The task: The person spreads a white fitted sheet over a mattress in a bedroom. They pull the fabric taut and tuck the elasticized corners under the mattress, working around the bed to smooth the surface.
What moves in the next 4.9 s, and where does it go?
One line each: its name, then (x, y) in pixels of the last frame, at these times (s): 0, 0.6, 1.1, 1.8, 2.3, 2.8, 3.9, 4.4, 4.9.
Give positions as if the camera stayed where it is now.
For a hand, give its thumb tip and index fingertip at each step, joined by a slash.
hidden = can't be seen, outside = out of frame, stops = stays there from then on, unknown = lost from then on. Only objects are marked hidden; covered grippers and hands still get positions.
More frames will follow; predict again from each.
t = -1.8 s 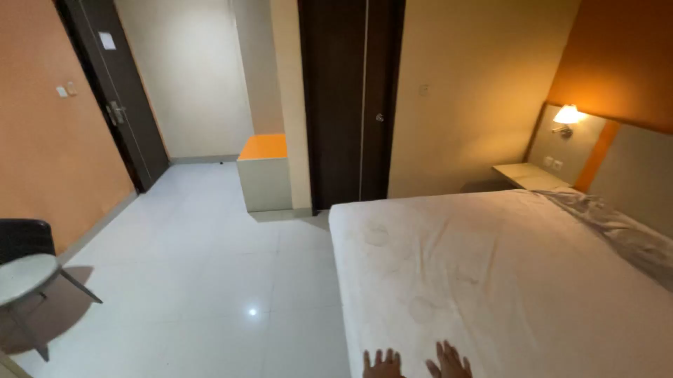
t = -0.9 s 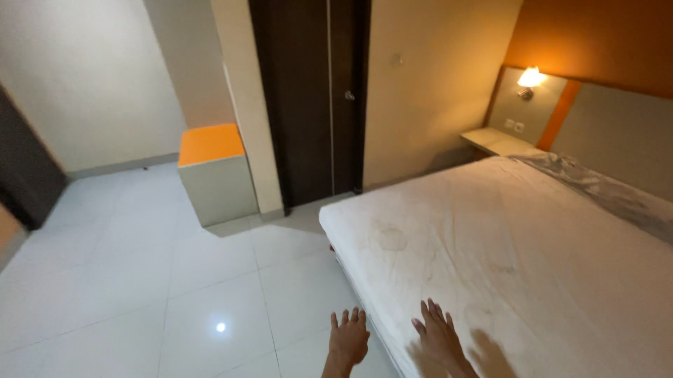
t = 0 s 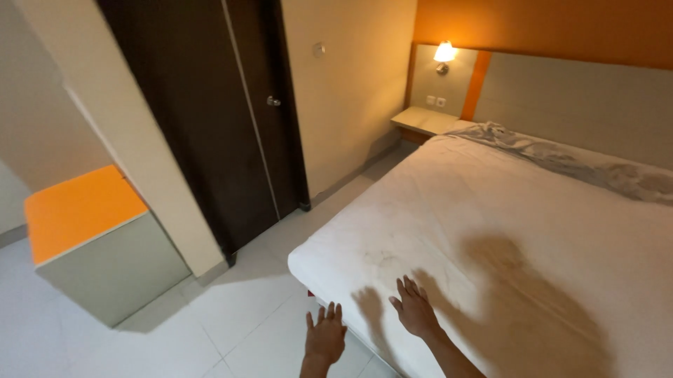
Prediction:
stained white quilted mattress pad: (500, 247) (500, 247) (500, 247) (500, 247) (488, 291) (501, 288) (512, 293) (520, 276) (526, 298)
left hand: (343, 326)/(336, 303) (331, 303)/(335, 284) (328, 309)/(338, 295) (343, 325)/(354, 307) (351, 329)/(361, 316) (358, 340)/(368, 317) (392, 375)/(405, 361) (395, 363)/(415, 358) (372, 353)/(386, 333)
right hand: (391, 295)/(399, 278) (369, 303)/(386, 289) (359, 329)/(377, 317) (351, 328)/(368, 315) (359, 336)/(371, 323) (373, 354)/(384, 335) outside/(416, 377) outside/(443, 377) (380, 362)/(393, 343)

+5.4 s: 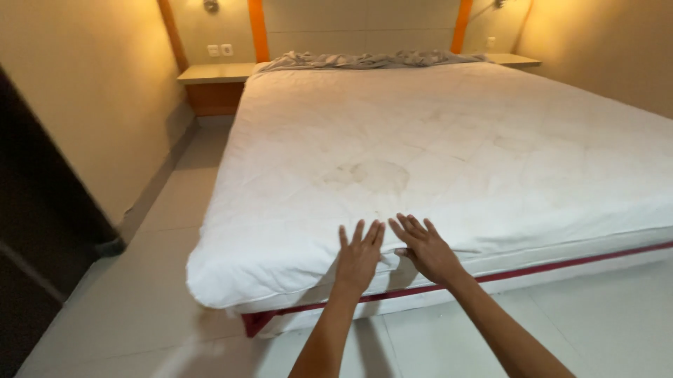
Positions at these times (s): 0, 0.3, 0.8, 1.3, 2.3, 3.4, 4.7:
left hand: (374, 253)/(381, 224) (377, 253)/(390, 228) (397, 260)/(414, 233) (406, 286)/(411, 255) (443, 112)/(419, 92) outside outside
right hand: (398, 250)/(390, 221) (408, 251)/(399, 223) (446, 256)/(434, 227) (425, 261)/(434, 219) (547, 101)/(532, 92) outside outside

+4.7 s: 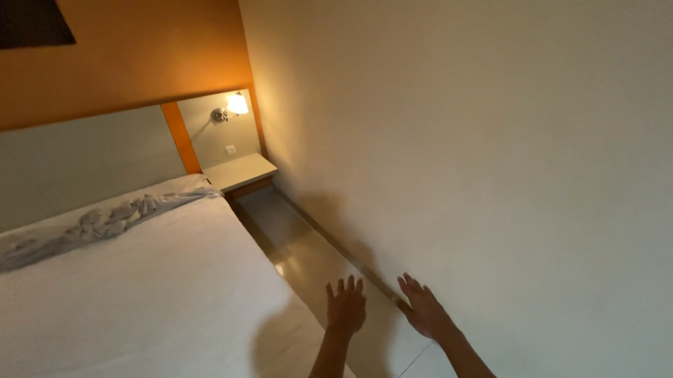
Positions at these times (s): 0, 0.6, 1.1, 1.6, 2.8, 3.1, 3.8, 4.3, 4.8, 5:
white fitted sheet: (105, 220) (105, 220) (105, 220) (105, 220) (105, 220) (105, 220) (33, 280) (70, 239) (100, 239) (108, 237)
left hand: (362, 298)/(357, 280) (339, 263)/(331, 250) (289, 240)/(283, 233) (244, 210)/(237, 203) (153, 223)/(139, 225) (124, 240)/(111, 238) (66, 268)/(52, 260) (115, 256)/(104, 251) (153, 274)/(144, 270) (164, 262)/(142, 261)
right hand: (394, 297)/(400, 276) (365, 256)/(360, 241) (313, 231)/(308, 219) (263, 201)/(257, 191) (166, 205)/(156, 200) (135, 227)/(124, 224) (81, 257)/(63, 255) (118, 232)/(99, 230) (164, 250)/(146, 251) (167, 248)/(151, 248)

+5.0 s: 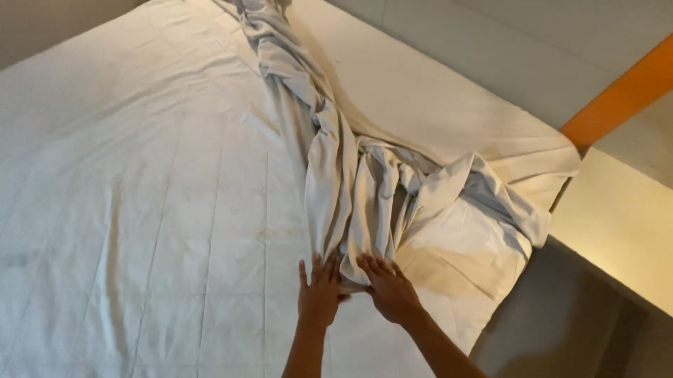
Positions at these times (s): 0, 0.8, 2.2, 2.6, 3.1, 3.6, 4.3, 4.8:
white fitted sheet: (363, 178) (392, 177) (407, 237) (425, 243) (424, 237) (404, 251) (420, 245) (436, 231)
left hand: (344, 292)/(336, 255) (379, 225)/(386, 193) (379, 343)/(385, 316) (413, 276)/(422, 243) (415, 274)/(423, 250) (413, 273)/(413, 251) (423, 285)/(425, 266) (438, 285)/(443, 269)
right hand: (369, 283)/(360, 256) (423, 228)/(420, 190) (451, 336)/(433, 297) (450, 281)/(452, 249) (452, 274)/(446, 253) (433, 277)/(427, 250) (443, 281)/(432, 258) (460, 284)/(451, 263)

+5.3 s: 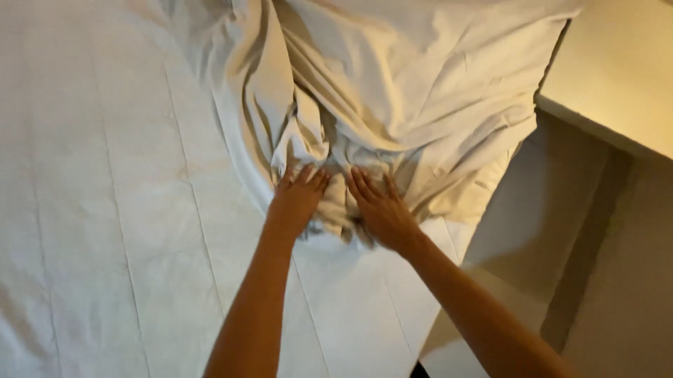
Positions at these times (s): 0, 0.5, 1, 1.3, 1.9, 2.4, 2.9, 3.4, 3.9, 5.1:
white fitted sheet: (352, 110) (326, 54) (314, 50) (287, 86) (282, 142) (294, 230) (281, 278) (308, 220) (339, 189) (263, 365)
left hand: (314, 192)/(326, 172) (311, 98)/(318, 82) (328, 96)/(310, 63) (280, 129)/(275, 85) (286, 218)/(297, 187) (269, 304)/(289, 278) (266, 342)/(275, 316) (337, 262)/(344, 223) (343, 231)/(350, 202) outside
right hand: (360, 221)/(351, 176) (378, 96)/(358, 58) (339, 98)/(333, 52) (301, 122)/(296, 57) (321, 203)/(300, 175) (310, 311)/(302, 278) (301, 355)/(290, 324) (377, 254)/(366, 208) (385, 236)/(374, 205) outside/(326, 375)

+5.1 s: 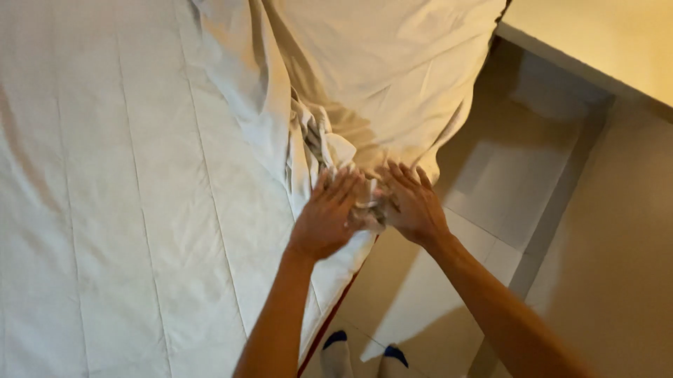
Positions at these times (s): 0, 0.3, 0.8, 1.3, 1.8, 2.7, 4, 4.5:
white fitted sheet: (347, 100) (338, 90) (321, 77) (324, 76) (332, 66) outside hidden hidden
left hand: (363, 215)/(356, 175) (316, 153)/(330, 115) (320, 140)/(328, 118) (305, 157)/(312, 136) (296, 187)/(302, 161) (293, 195)/(272, 149) (68, 336)/(8, 260) outside
right hand: (379, 202)/(379, 167) (315, 176)/(335, 124) (333, 155)/(328, 121) (319, 177)/(314, 143) (321, 200)/(313, 169) (329, 181)/(326, 141) (125, 354)/(143, 243) outside

